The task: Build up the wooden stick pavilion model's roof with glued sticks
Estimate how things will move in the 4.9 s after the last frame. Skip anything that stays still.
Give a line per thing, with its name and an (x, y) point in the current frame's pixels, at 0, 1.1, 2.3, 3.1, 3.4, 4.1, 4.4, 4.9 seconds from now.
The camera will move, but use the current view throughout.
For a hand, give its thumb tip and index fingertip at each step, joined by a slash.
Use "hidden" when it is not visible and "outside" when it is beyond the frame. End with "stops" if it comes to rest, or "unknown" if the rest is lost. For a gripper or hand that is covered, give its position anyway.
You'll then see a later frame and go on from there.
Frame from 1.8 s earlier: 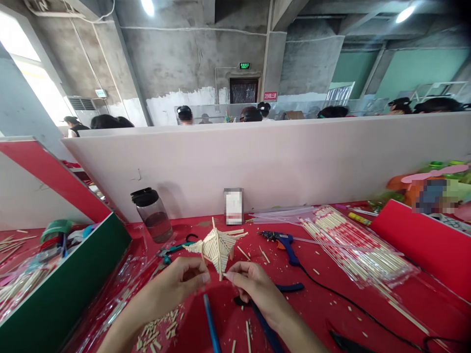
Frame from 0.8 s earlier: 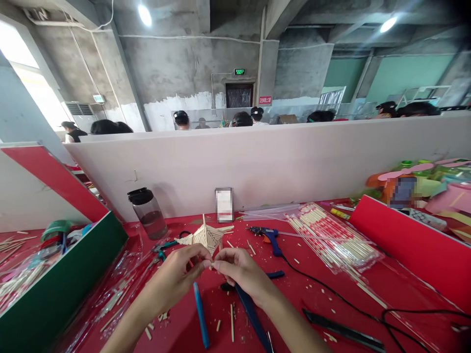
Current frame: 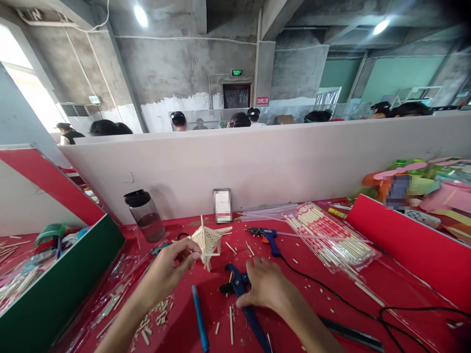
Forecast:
blue marker pen: (200, 319) (200, 319) (193, 303) (229, 260) stops
blue marker cap: (195, 292) (195, 292) (186, 302) (186, 304) (186, 304) hidden hidden hidden
dark blue cutting shears: (241, 288) (249, 284) (234, 282) stops
short wooden stick: (206, 255) (200, 253) (201, 259) (210, 263) (210, 262) (211, 264) stops
left hand: (199, 252)/(198, 259) (190, 250)/(191, 254) (192, 254)/(194, 261) (201, 259)/(203, 267) (200, 255)/(202, 262) (216, 267)/(216, 271) (215, 265)/(214, 267) (213, 266)/(213, 267)
right hand: (238, 305)/(247, 270) (250, 287)/(254, 270) (188, 306)/(193, 305) (211, 268)/(213, 264) (215, 263)/(214, 268) stops

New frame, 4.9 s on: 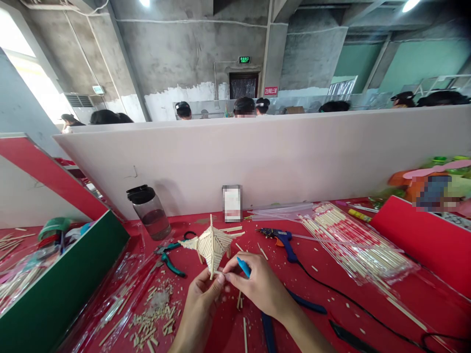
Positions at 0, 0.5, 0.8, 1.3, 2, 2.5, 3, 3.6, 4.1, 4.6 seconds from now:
blue marker pen: (244, 266) (243, 251) (234, 253) (242, 250) (235, 271) (234, 270) (235, 270) (236, 269) (244, 297) outside
short wooden stick: (220, 275) (222, 275) (222, 276) (221, 277) (216, 276) (216, 276) (216, 276) (217, 275) (219, 283) (222, 337)
left hand: (226, 276)/(226, 276) (222, 275)/(223, 274) (222, 276)/(222, 275) (221, 277)/(223, 275) (220, 277)/(224, 269) (220, 278)/(223, 272) (221, 278)/(224, 271) (221, 278)/(224, 274) (223, 287)/(222, 287) (211, 348)/(214, 337)
right hand: (228, 274)/(224, 277) (240, 252)/(229, 256) (237, 255)/(229, 243) (231, 260)/(226, 259) (221, 276)/(217, 277) (222, 275)/(217, 274) (222, 274)/(217, 274) (223, 271)/(219, 273) (227, 290)/(222, 286) (239, 341)/(230, 344)

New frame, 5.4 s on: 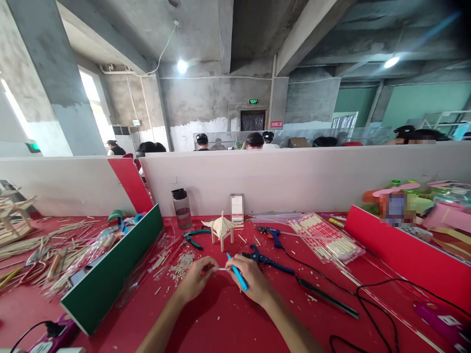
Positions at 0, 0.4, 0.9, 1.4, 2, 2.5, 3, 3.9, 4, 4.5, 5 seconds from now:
blue marker pen: (238, 274) (230, 290) (237, 270) (238, 265) (239, 262) (233, 266) (224, 261) stops
blue marker cap: hidden (212, 273) (216, 266) (219, 265) (227, 267) (225, 257) (222, 256) stops
short wooden stick: (222, 269) (221, 285) (221, 285) (221, 285) (221, 285) (221, 285) (219, 283) (222, 266) (222, 266) (221, 259) (219, 255)
left hand: (217, 267)/(218, 273) (210, 272)/(214, 276) (213, 267)/(218, 269) (218, 265)/(219, 268) (223, 268)/(223, 270) (210, 274)/(214, 277) (212, 279)/(217, 285) (220, 263)/(220, 270) (220, 263)/(220, 269) (216, 258)/(216, 264) (212, 256)/(214, 260)
right hand: (231, 270)/(226, 273) (227, 283)/(220, 283) (230, 261)/(227, 265) (229, 259)/(230, 265) (228, 260)/(227, 267) (229, 269)/(225, 264) (222, 283)/(220, 285) (227, 265)/(225, 268) (227, 265)/(225, 267) (247, 274)/(260, 250) (255, 262)/(260, 251)

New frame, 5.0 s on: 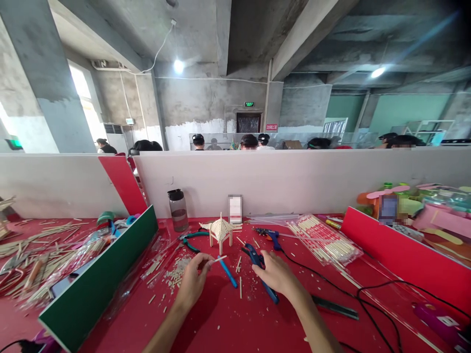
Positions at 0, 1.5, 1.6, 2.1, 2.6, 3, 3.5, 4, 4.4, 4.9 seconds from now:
dark blue cutting shears: (259, 263) (217, 273) (216, 271) (213, 293) (216, 299) (216, 295) (217, 280) (214, 278) stops
short wooden stick: (219, 259) (202, 254) (199, 253) (208, 281) (209, 287) (208, 284) (208, 269) (208, 263) stops
left hand: (211, 260)/(213, 264) (200, 255)/(204, 258) (196, 253)/(200, 254) (200, 301)/(213, 270) (199, 304)/(218, 281) (200, 297)/(217, 281) (209, 283)/(213, 262) (209, 277)/(212, 257) stops
right hand: (255, 265)/(260, 253) (219, 274)/(214, 274) (220, 276)/(215, 275) (226, 300)/(219, 300) (227, 305)/(220, 301) (228, 302)/(221, 298) (223, 284)/(220, 291) (219, 285)/(219, 295) (221, 285)/(221, 295) (221, 288)/(226, 300)

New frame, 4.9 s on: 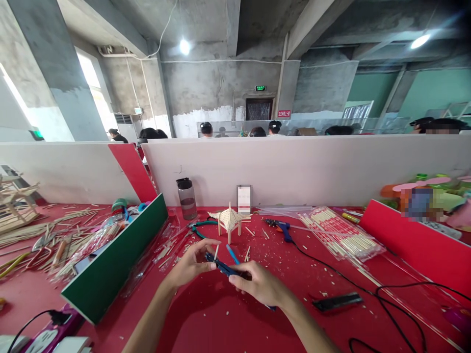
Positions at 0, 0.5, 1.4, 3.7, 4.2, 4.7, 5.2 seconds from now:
dark blue cutting shears: (222, 267) (226, 261) (227, 255) hidden hidden (227, 258) (265, 243)
short wooden stick: (216, 251) (219, 244) (221, 238) (215, 248) (214, 247) (213, 246) (221, 253)
left hand: (219, 265)/(221, 247) (219, 257)/(219, 236) (213, 249)/(218, 250) (214, 253)/(217, 259) (212, 252)/(215, 258) (213, 248)/(214, 253) (223, 252)/(222, 260)
right hand: (230, 277)/(235, 289) (229, 269)/(231, 281) (227, 260)/(226, 271) unknown

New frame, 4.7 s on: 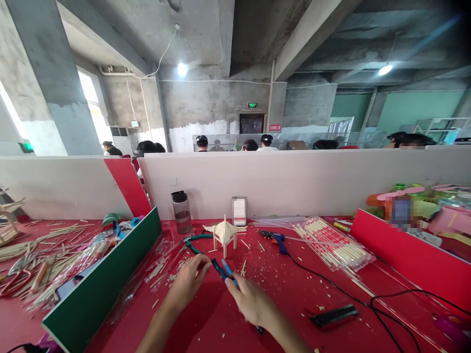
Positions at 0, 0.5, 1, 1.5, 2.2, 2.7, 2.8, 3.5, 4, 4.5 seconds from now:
dark blue cutting shears: (223, 274) (261, 257) stops
short wooden stick: (209, 262) (216, 269) (225, 276) (226, 275) (228, 241) (226, 246) stops
left hand: (208, 264)/(209, 269) (219, 268)/(217, 276) (224, 274)/(222, 281) (225, 275)/(225, 281) (220, 233)/(215, 238) (225, 234)/(218, 240) stops
right hand: (228, 278)/(226, 286) (261, 261)/(270, 254) (231, 275)/(227, 274) (228, 276)/(227, 275) (229, 241)/(229, 244) (226, 245)/(228, 251) (227, 245)/(229, 252) (228, 243)/(231, 251) (229, 241)/(232, 249) (229, 240)/(232, 247)

